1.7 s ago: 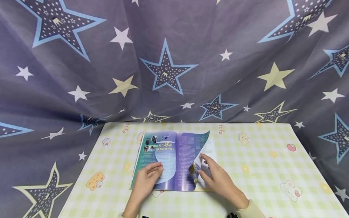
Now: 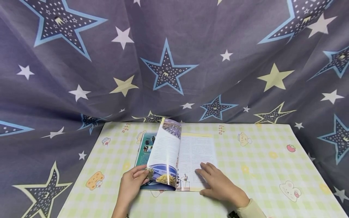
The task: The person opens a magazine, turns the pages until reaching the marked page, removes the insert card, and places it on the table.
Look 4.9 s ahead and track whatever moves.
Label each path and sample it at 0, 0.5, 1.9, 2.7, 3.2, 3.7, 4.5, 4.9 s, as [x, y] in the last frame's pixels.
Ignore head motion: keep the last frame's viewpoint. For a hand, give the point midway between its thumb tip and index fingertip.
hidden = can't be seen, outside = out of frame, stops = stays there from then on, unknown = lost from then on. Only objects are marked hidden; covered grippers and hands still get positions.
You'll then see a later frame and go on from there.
left hand: [144, 167] [134, 171] [165, 163] [172, 167] [146, 167] [134, 169] [130, 167] [133, 166]
right hand: [193, 179] [194, 180] [195, 161] [186, 168] [192, 179] [192, 181] [201, 182] [204, 177]

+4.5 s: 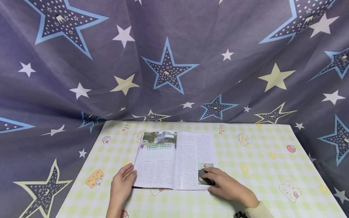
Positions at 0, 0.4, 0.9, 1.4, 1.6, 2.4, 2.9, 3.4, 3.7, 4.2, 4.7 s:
left hand: [130, 165] [133, 164] [138, 164] [146, 163] [147, 163] [150, 164] [159, 163] [169, 167] [160, 166] [136, 170] [130, 168]
right hand: [200, 181] [203, 177] [204, 173] [204, 175] [204, 176] [205, 166] [192, 165] [182, 169] [186, 174] [190, 181] [197, 177]

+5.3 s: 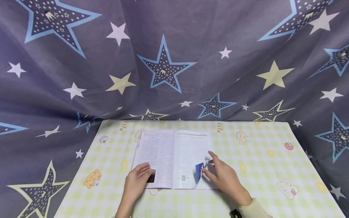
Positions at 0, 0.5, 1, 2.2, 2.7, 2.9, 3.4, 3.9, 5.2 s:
left hand: [146, 165] [175, 163] [173, 165] [130, 169] [129, 167] [130, 166] [139, 165] [166, 164] [130, 171]
right hand: [201, 160] [189, 158] [186, 161] [190, 179] [201, 173] [205, 166] [196, 161] [184, 162] [182, 177]

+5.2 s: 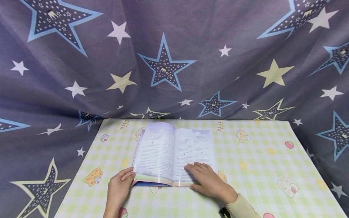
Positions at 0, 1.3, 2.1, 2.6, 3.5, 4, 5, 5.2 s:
left hand: [131, 169] [139, 164] [173, 163] [153, 164] [133, 167] [130, 165] [172, 161] [175, 162]
right hand: [183, 176] [202, 160] [184, 163] [185, 166] [187, 176] [201, 165] [185, 160] [185, 162]

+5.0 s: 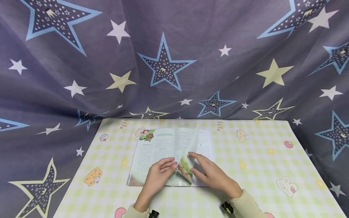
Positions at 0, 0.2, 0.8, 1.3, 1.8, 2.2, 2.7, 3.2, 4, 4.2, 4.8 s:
left hand: [171, 161] [174, 162] [150, 167] [129, 170] [127, 166] [128, 166] [131, 166] [138, 164] [168, 161] [178, 163] [148, 162]
right hand: [185, 160] [184, 161] [184, 167] [184, 176] [189, 177] [190, 173] [195, 166] [190, 161] [191, 155] [188, 156] [185, 169]

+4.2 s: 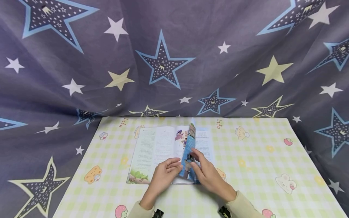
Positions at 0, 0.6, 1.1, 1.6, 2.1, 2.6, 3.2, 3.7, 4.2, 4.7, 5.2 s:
left hand: [177, 161] [147, 160] [128, 164] [123, 165] [129, 164] [157, 160] [163, 159] [136, 163] [130, 165] stops
right hand: [188, 154] [184, 167] [181, 173] [189, 171] [198, 156] [188, 157] [182, 161] [180, 173] [180, 173] [185, 174] [175, 175]

